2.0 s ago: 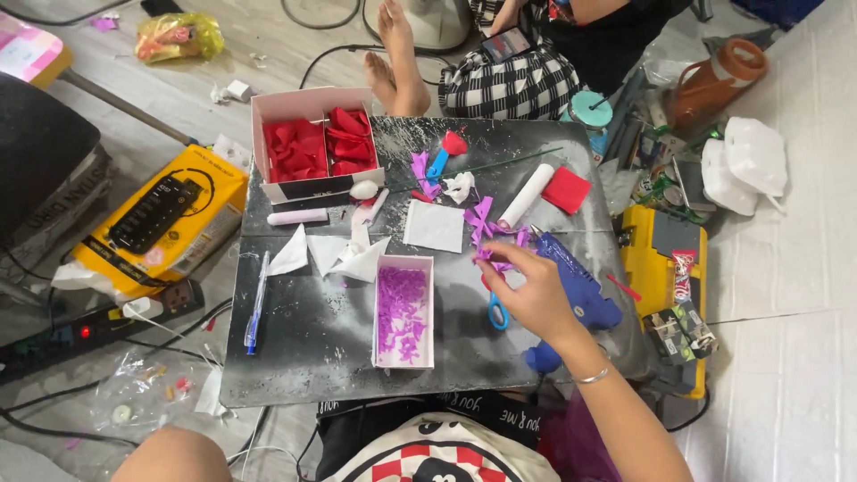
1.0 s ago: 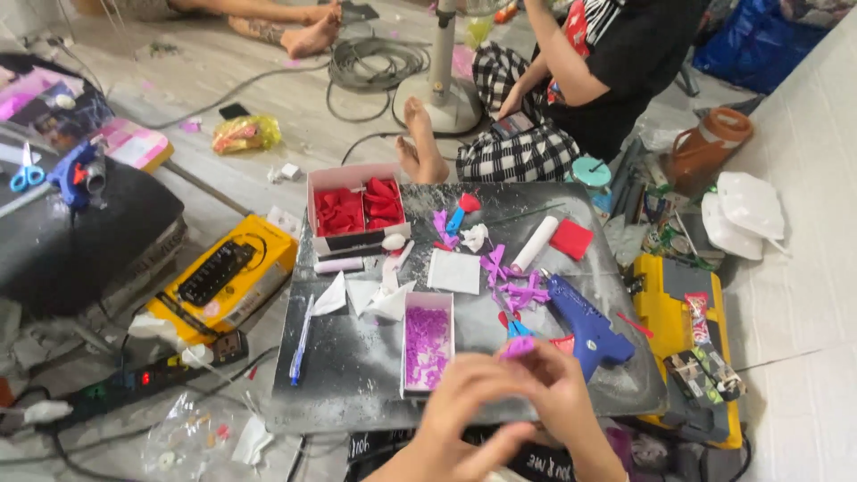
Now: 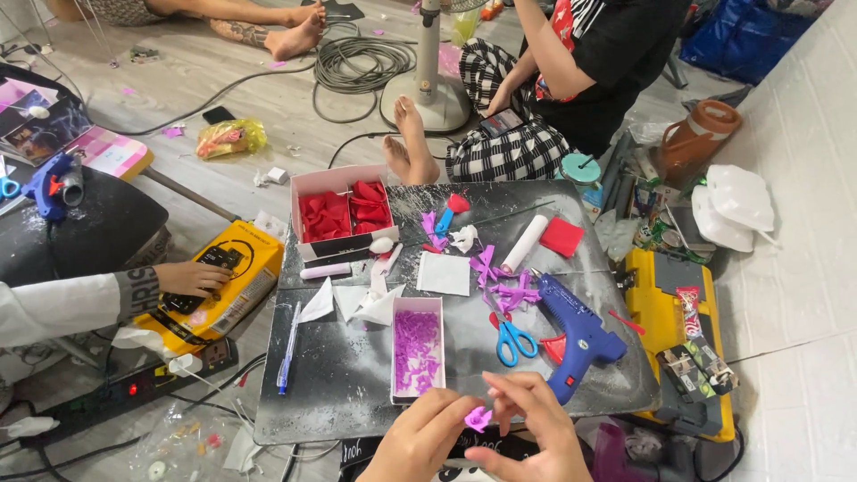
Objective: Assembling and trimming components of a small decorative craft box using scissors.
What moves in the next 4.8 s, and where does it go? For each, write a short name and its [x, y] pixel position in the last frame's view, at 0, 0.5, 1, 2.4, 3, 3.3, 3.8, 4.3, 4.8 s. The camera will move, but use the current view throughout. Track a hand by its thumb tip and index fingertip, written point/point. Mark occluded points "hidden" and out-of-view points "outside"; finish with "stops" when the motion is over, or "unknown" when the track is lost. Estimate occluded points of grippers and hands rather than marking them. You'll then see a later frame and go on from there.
small purple paper strip: [478, 419] [487, 432] [480, 421] [487, 440] [495, 465] [490, 456] [485, 433] [490, 417] [493, 429]
left hand: [465, 431]/[480, 403] [463, 445]/[484, 411] [453, 447]/[485, 398] [483, 451]/[486, 442] [476, 480]/[486, 469] [473, 467]/[476, 453] [484, 451]/[486, 442] [492, 465]/[501, 441] [485, 454]/[494, 429]
right hand: [470, 448]/[480, 383] [482, 447]/[483, 431] [488, 432]/[489, 426] [499, 458]/[501, 447] outside/[506, 481] [511, 480]/[506, 465] [510, 458]/[510, 447] [512, 447]/[513, 432] [502, 452]/[500, 437]

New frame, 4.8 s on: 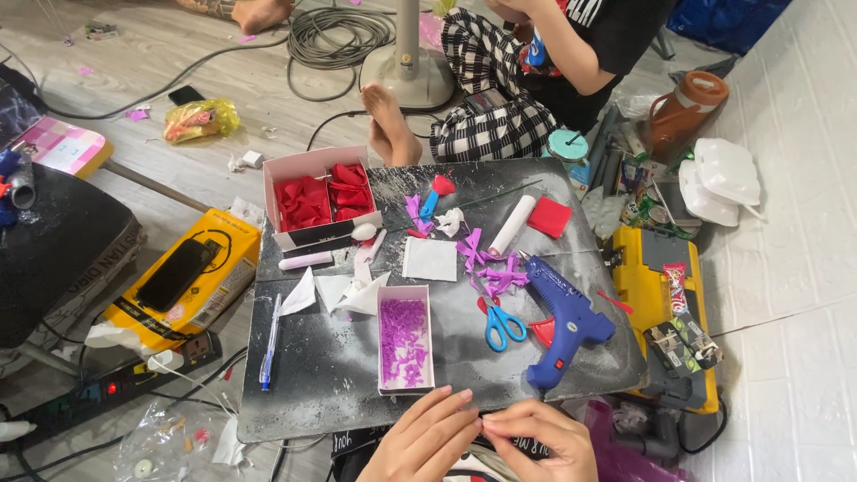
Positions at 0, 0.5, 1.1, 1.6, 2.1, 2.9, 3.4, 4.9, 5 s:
small purple paper strip: [480, 422] [483, 435] [468, 442] [474, 450] [473, 452] [461, 472] [468, 475] [461, 426] [455, 427]
left hand: [472, 449]/[481, 422] [475, 459]/[475, 450] [462, 448]/[466, 439] [452, 453]/[462, 446] [456, 455]/[462, 445] [449, 462]/[456, 453] [445, 474]/[453, 474] [449, 440]/[436, 434] [445, 442]/[432, 435]
right hand: [490, 444]/[487, 430] [494, 461]/[491, 450] [494, 469]/[491, 454] [494, 472]/[490, 459] [493, 473]/[489, 460] outside/[487, 475] outside/[495, 476] [471, 439]/[480, 434] [466, 443]/[475, 434]

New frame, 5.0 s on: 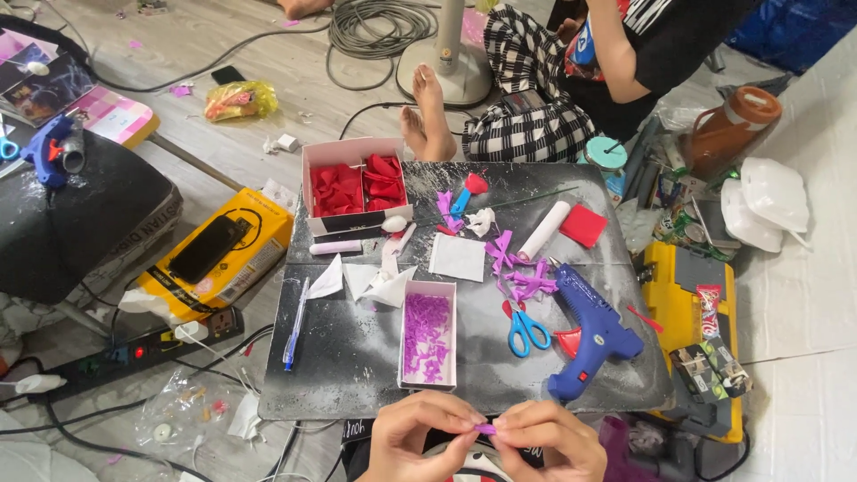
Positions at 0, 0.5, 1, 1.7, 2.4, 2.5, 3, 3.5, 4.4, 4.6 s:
small purple paper strip: [485, 428] [495, 439] hidden hidden outside [528, 480] [444, 413] [422, 424] [445, 402] [456, 368]
left hand: [474, 442]/[463, 434] [471, 460]/[490, 452] outside/[493, 467] outside outside/[527, 470] outside/[524, 471] [432, 428]/[435, 415] [413, 433]/[416, 426] [444, 414]/[443, 396] [439, 382]/[445, 363]
right hand: [493, 445]/[505, 437] [490, 461]/[502, 449] [490, 473]/[483, 450] outside/[503, 480] outside/[525, 452] outside/[517, 467] [461, 427]/[456, 411] [433, 434]/[427, 418] [462, 417]/[452, 400] [483, 372]/[480, 340]

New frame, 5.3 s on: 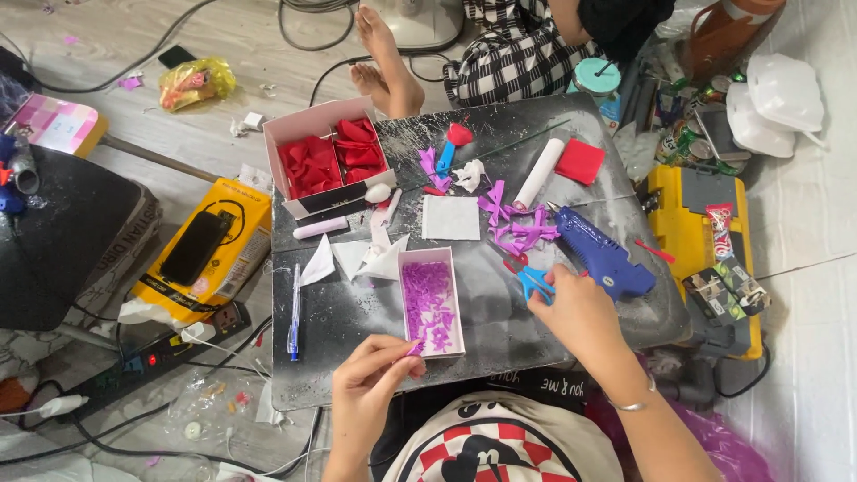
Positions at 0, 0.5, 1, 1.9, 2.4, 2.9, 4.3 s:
small purple paper strip: [414, 349] [410, 341] [419, 348] [421, 340] [415, 335] [419, 325] [422, 330]
blue-handled scissors: [526, 273] [460, 392] [443, 371] [446, 370] stops
left hand: [413, 362]/[418, 348] [416, 361]/[411, 335] [425, 370]/[425, 344] [423, 359]/[423, 337] [415, 354]/[421, 333] [412, 341]/[421, 323] [417, 345]/[425, 329]
right hand: [534, 301]/[550, 293] [453, 415]/[450, 404] [437, 402]/[442, 402] [441, 399]/[441, 396] [440, 393]/[443, 401] [448, 376]/[448, 397] [444, 380]/[445, 402]

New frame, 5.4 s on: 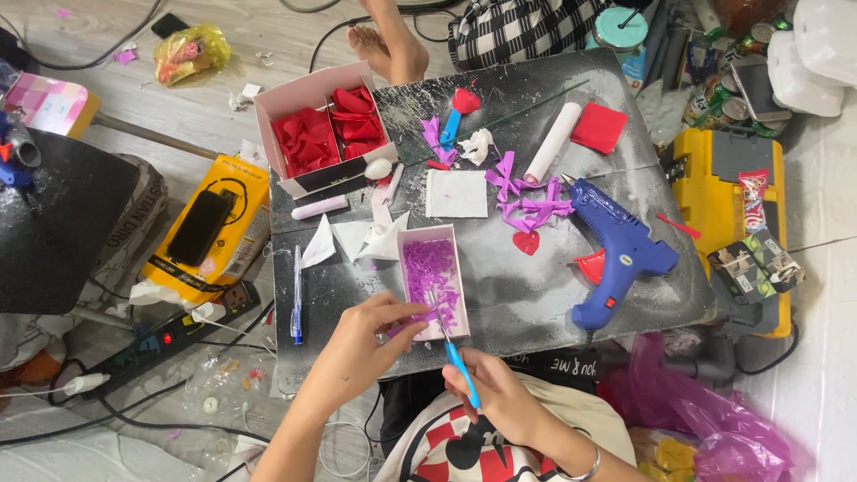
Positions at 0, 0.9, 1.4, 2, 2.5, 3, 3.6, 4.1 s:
small purple paper strip: [427, 316] [415, 316] [412, 320] [407, 321] [407, 320] [406, 319] [418, 335] [419, 343]
left hand: [420, 331]/[429, 315] [414, 330]/[425, 314] [411, 332]/[424, 318] [409, 333]/[421, 318] [409, 331]/[419, 319] [413, 331]/[420, 314] [430, 345]/[432, 324] [432, 350]/[432, 328]
right hand: [447, 371]/[450, 387] [452, 364]/[450, 383] [454, 364]/[451, 383] [455, 361]/[455, 380] [456, 360]/[459, 383] [462, 362]/[449, 383] [456, 376]/[442, 376] [451, 376]/[440, 369]

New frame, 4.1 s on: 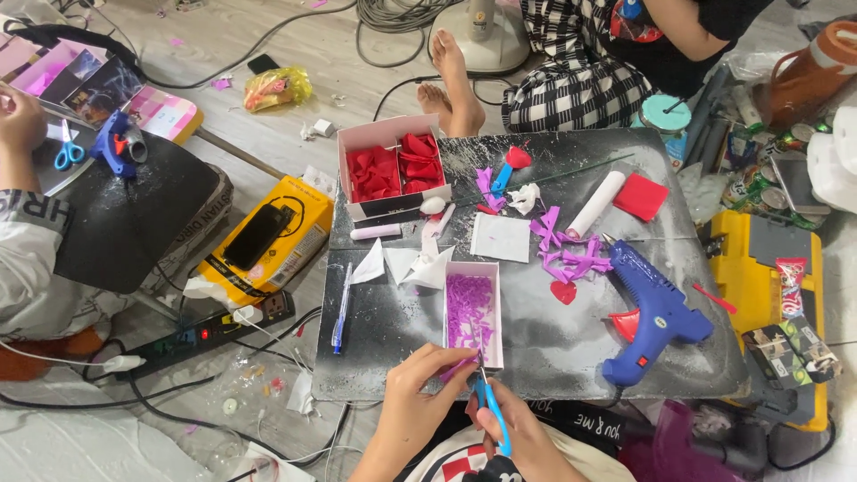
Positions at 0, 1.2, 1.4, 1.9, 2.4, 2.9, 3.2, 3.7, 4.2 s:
right hand: [480, 410]/[467, 403] [481, 414]/[466, 404] [485, 410]/[469, 412] [482, 414]/[472, 399] [481, 417]/[474, 406] [482, 417]/[472, 414] [486, 415]/[474, 419] [476, 425]/[478, 417] [467, 426]/[478, 418]

